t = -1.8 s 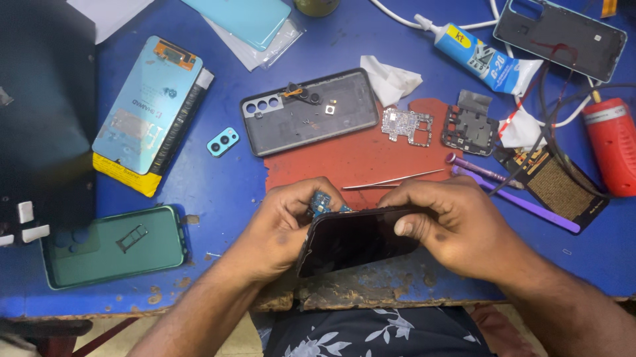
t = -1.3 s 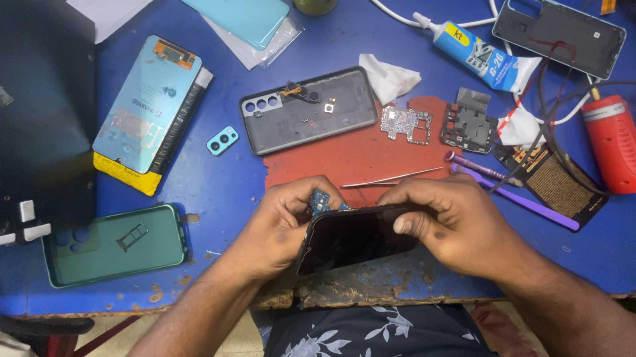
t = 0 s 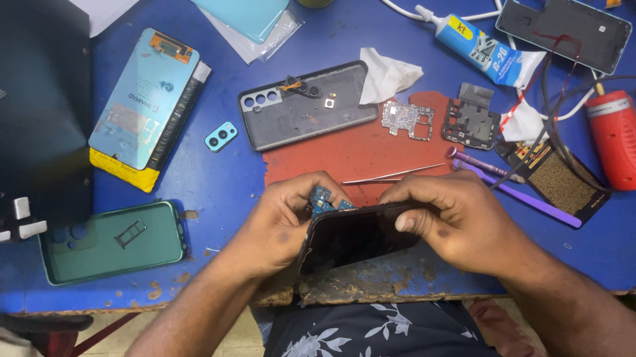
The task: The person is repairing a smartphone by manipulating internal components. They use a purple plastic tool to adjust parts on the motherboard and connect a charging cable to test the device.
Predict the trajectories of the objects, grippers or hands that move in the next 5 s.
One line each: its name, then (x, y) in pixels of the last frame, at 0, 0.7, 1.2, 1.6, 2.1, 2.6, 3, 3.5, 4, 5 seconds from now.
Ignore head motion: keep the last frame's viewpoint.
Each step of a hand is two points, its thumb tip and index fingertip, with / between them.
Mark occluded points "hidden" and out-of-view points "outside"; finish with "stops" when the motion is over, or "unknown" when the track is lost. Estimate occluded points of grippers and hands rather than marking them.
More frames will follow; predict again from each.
opened black smartphone: (362, 238) (361, 232) (358, 218) (372, 225) (370, 228) (365, 229) (365, 228) (366, 228) (375, 223) (369, 251)
blue phone motherboard: (324, 200) (323, 193) (323, 216) (331, 228) (331, 232) (329, 235) (332, 233) (332, 233) (333, 229) (348, 254)
left hand: (343, 221)/(343, 212) (345, 214)/(344, 205) (269, 205)/(312, 183) (291, 237)/(287, 214) (341, 272)/(323, 212) (332, 268)/(316, 204) (318, 256)/(318, 213) (311, 258)/(321, 213) (280, 240)/(288, 202) (331, 280)/(321, 225)
right hand: (393, 222)/(387, 213) (394, 219)/(387, 206) (421, 212)/(401, 192) (399, 244)/(387, 224) (395, 256)/(390, 235) (414, 227)/(412, 216) (393, 254)/(393, 219) (383, 269)/(372, 229) (354, 267)/(328, 235) (389, 274)/(344, 227)

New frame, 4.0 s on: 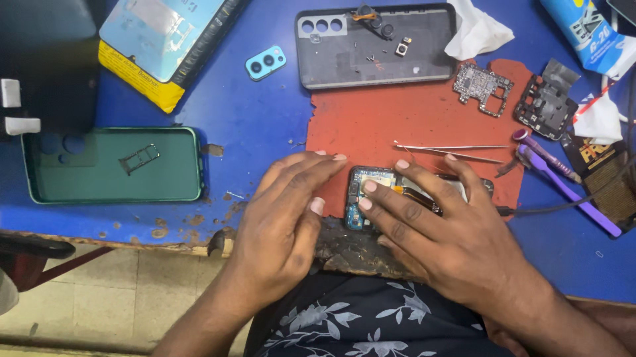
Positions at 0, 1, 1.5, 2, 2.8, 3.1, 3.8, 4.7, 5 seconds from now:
opened black smartphone: (417, 200) (420, 229) (429, 218) (412, 233) (408, 246) (405, 247) (403, 247) (397, 246) (401, 253)
black charging cable: (566, 205) (566, 205) (566, 205) (566, 205) (591, 192) (591, 192) (594, 192) (593, 193) (589, 187)
blue phone motherboard: (368, 198) (395, 228) (396, 222) (378, 254) (358, 275) (355, 276) (348, 270) (342, 267) (355, 286)
left hand: (314, 201)/(334, 158) (372, 254)/(389, 190) (369, 211)/(399, 203) (389, 240)/(385, 222) (387, 255)/(392, 236) (385, 262)/(386, 238) (382, 256)/(380, 235) (375, 255)/(375, 235) (371, 262)/(380, 242)
right hand: (382, 243)/(363, 204) (425, 256)/(390, 198) (441, 251)/(429, 182) (442, 232)/(440, 209) (471, 229)/(455, 198) (472, 234)/(455, 204) (491, 226)/(484, 205) (472, 223)/(473, 208) (481, 221)/(476, 205)

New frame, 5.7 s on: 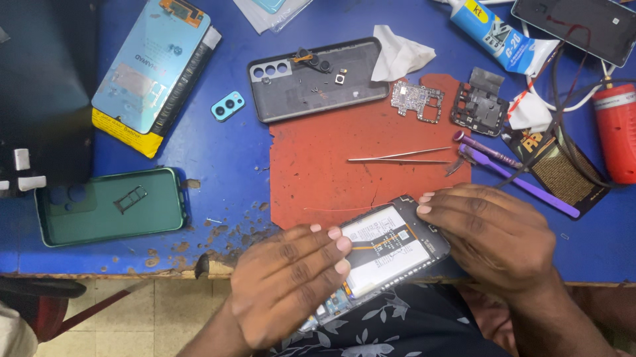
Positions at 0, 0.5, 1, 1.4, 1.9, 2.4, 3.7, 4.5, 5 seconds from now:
opened black smartphone: (368, 262) (373, 257) (354, 208) (350, 199) (343, 202) (333, 206) (327, 201) (321, 206) (321, 204)
black charging cable: (521, 171) (518, 163) (524, 171) (526, 167) (526, 170) (544, 175) (547, 173) (574, 175) (572, 176)
blue phone motherboard: (330, 303) (343, 302) hidden hidden hidden hidden hidden hidden hidden
left hand: (338, 275)/(340, 256) (345, 275)/(346, 259) (324, 223)/(320, 206) (318, 210)/(312, 194) (313, 210)/(307, 193) (302, 216)/(294, 198) (296, 211)/(286, 197) (287, 213)/(276, 201) (291, 212)/(281, 198)
right hand: (431, 217)/(427, 203) (428, 209)/(430, 199) (421, 211)/(429, 196) (419, 210)/(426, 192) (424, 211)/(429, 194) (442, 211)/(444, 193) (432, 209)/(437, 192) (428, 220)/(438, 200) (424, 221)/(429, 202)

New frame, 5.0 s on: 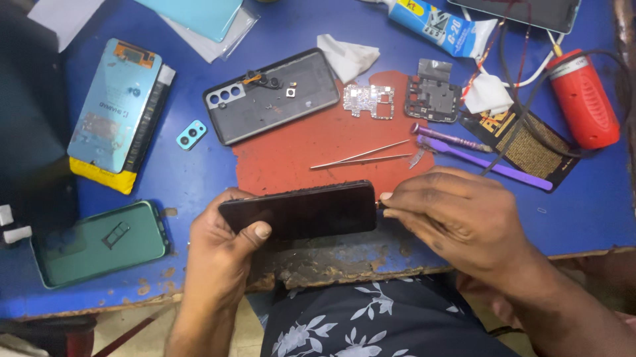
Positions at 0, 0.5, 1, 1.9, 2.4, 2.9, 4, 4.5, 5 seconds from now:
opened black smartphone: (298, 211) (306, 208) (315, 213) (325, 216) (327, 221) (329, 210) (330, 203) (331, 205) (338, 211)
black charging cable: (499, 157) (490, 143) (488, 145) (483, 150) (483, 150) (483, 150) (483, 150) (483, 150) (470, 153)
left hand: (269, 224)/(259, 212) (276, 221)/(269, 204) (261, 232)/(276, 217) (273, 229)/(288, 217) (276, 231)/(295, 217) (284, 218)/(283, 203) (275, 216)/(283, 203) (274, 219)/(284, 204) (289, 240)/(293, 221)
right hand: (392, 216)/(390, 197) (395, 210)/(395, 183) (397, 201)/(398, 190) (400, 220)/(398, 177) (382, 221)/(378, 194) (385, 213)/(385, 191) (380, 207)/(383, 183) (382, 209)/(385, 185) (392, 224)/(391, 208)

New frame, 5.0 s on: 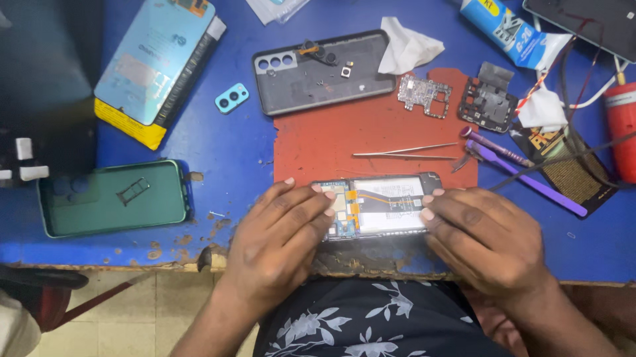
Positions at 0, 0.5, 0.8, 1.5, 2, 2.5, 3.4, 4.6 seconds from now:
opened black smartphone: (373, 207) (375, 208) (375, 208) (357, 210) (358, 209) (359, 208) (369, 207) hidden
black charging cable: (532, 171) (537, 175) (565, 170) (562, 179) stops
left hand: (317, 230)/(327, 210) (322, 244)/(334, 214) (324, 245)/(337, 214) (332, 246)/(338, 215) (332, 244)/(339, 216) (333, 245)/(339, 217) (328, 241)/(336, 212) (333, 265)/(341, 251)
right hand: (424, 230)/(429, 213) (428, 233)/(431, 215) (468, 187)/(470, 175) (356, 209)/(360, 194) (358, 208)/(368, 195) (358, 208)/(366, 192) (379, 215)/(369, 200) unknown

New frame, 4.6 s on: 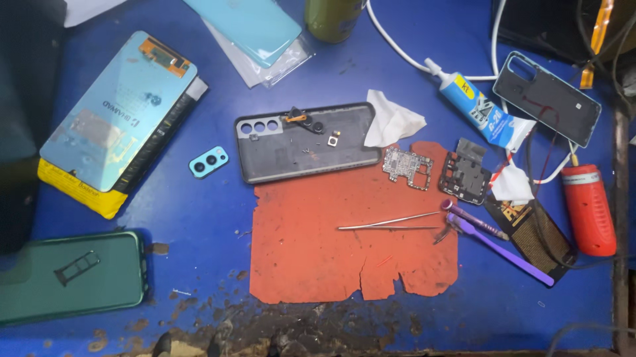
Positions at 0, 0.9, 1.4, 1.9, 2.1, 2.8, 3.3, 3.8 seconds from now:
opened black smartphone: hidden hidden (365, 279) (378, 274) (379, 283) (369, 284) (370, 284) (354, 264)
blue phone motherboard: hidden hidden (351, 276) (349, 256) (345, 269) (344, 269) (344, 271) (326, 267)
left hand: (314, 352)/(324, 340) outside (319, 283)/(334, 275) (318, 293)/(327, 278) (318, 317)/(328, 298) (324, 320)/(327, 300) (322, 319)/(326, 296) (331, 306)/(319, 267)

